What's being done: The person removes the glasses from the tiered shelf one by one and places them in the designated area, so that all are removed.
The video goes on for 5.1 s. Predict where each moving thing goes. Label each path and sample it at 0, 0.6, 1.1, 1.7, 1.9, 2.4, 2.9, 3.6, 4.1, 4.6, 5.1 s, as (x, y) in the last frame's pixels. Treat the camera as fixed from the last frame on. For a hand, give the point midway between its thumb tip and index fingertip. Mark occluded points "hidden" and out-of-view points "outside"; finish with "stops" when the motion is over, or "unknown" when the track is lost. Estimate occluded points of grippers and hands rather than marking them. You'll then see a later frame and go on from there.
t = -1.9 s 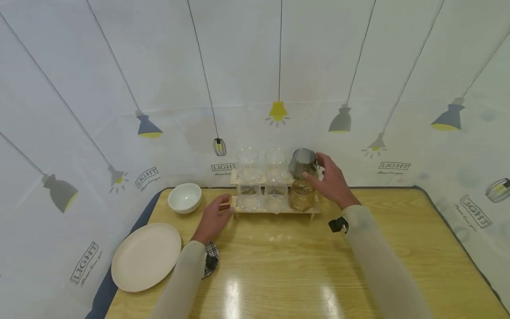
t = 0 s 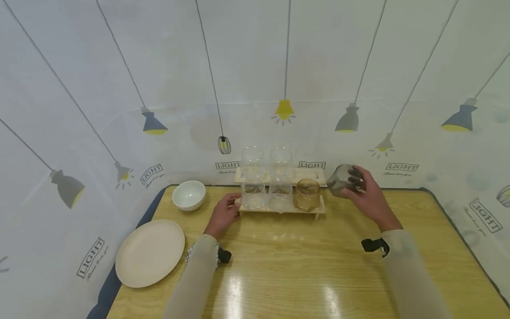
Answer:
smoky gray faceted glass: (343, 181) (348, 205) stops
clear faceted glass: (281, 160) (281, 160) (281, 160) (281, 160) (281, 160) (281, 160) (281, 160) (282, 161) (286, 157) (313, 158) (349, 167)
right hand: (343, 176) (347, 200) (348, 202) (350, 190) (344, 182) (314, 166) (288, 157) (280, 159) (286, 155) (312, 155) (348, 162)

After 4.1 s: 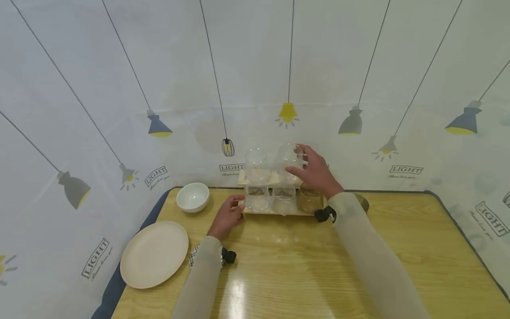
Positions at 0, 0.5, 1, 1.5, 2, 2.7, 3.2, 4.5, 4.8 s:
clear faceted glass: (289, 159) (317, 160) (353, 169) (383, 194) (391, 213) stops
right hand: (289, 157) (315, 157) (351, 164) (384, 184) (388, 203) (387, 206) (386, 194) (288, 160) (270, 157)

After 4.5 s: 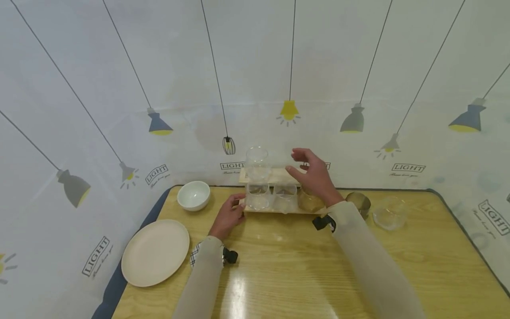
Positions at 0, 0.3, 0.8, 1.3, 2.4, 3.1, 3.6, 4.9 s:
clear faceted glass: (257, 161) (257, 161) (257, 161) (259, 159) (317, 163) (383, 182) (415, 195) (427, 218)
right hand: (289, 159) (271, 155) (258, 158) (258, 159) (314, 161) (376, 178) (410, 184) (427, 209)

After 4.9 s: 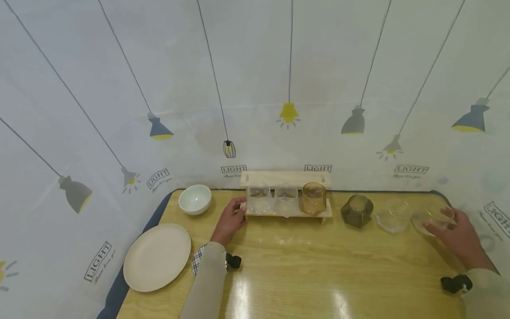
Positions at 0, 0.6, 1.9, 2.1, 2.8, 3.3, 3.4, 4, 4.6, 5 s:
amber faceted glass: (313, 198) (313, 198) (313, 198) (313, 199) (315, 199) (331, 211) (338, 215) (361, 240) (368, 244) (366, 243)
right hand: (430, 211) (433, 195) (324, 185) (318, 189) (314, 194) (329, 207) (335, 212) (359, 234) (365, 237) (368, 230)

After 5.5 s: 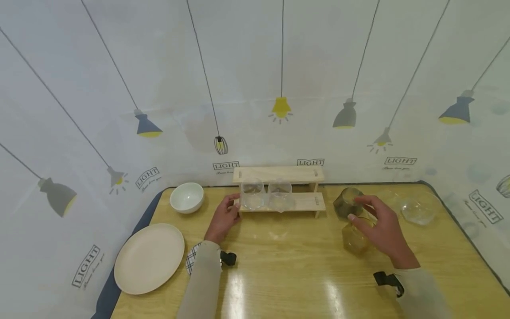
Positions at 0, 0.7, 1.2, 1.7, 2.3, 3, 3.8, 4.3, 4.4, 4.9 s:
clear faceted glass: (280, 195) (280, 195) (279, 195) (284, 197) (306, 205) (363, 214) (413, 232) (400, 239) stops
right hand: (346, 204) (299, 189) (278, 188) (282, 191) (301, 198) (358, 204) (404, 220) (395, 228) (394, 228) (398, 221)

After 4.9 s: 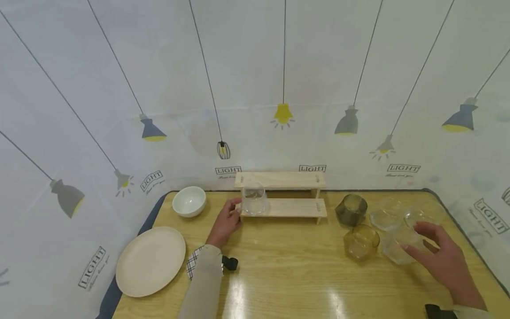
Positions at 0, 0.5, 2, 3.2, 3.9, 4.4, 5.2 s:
clear faceted glass: (254, 199) (254, 199) (254, 200) (273, 210) (321, 217) (373, 222) (444, 231)
right hand: (401, 228) (385, 213) (260, 190) (272, 204) (321, 212) (371, 216) (441, 222)

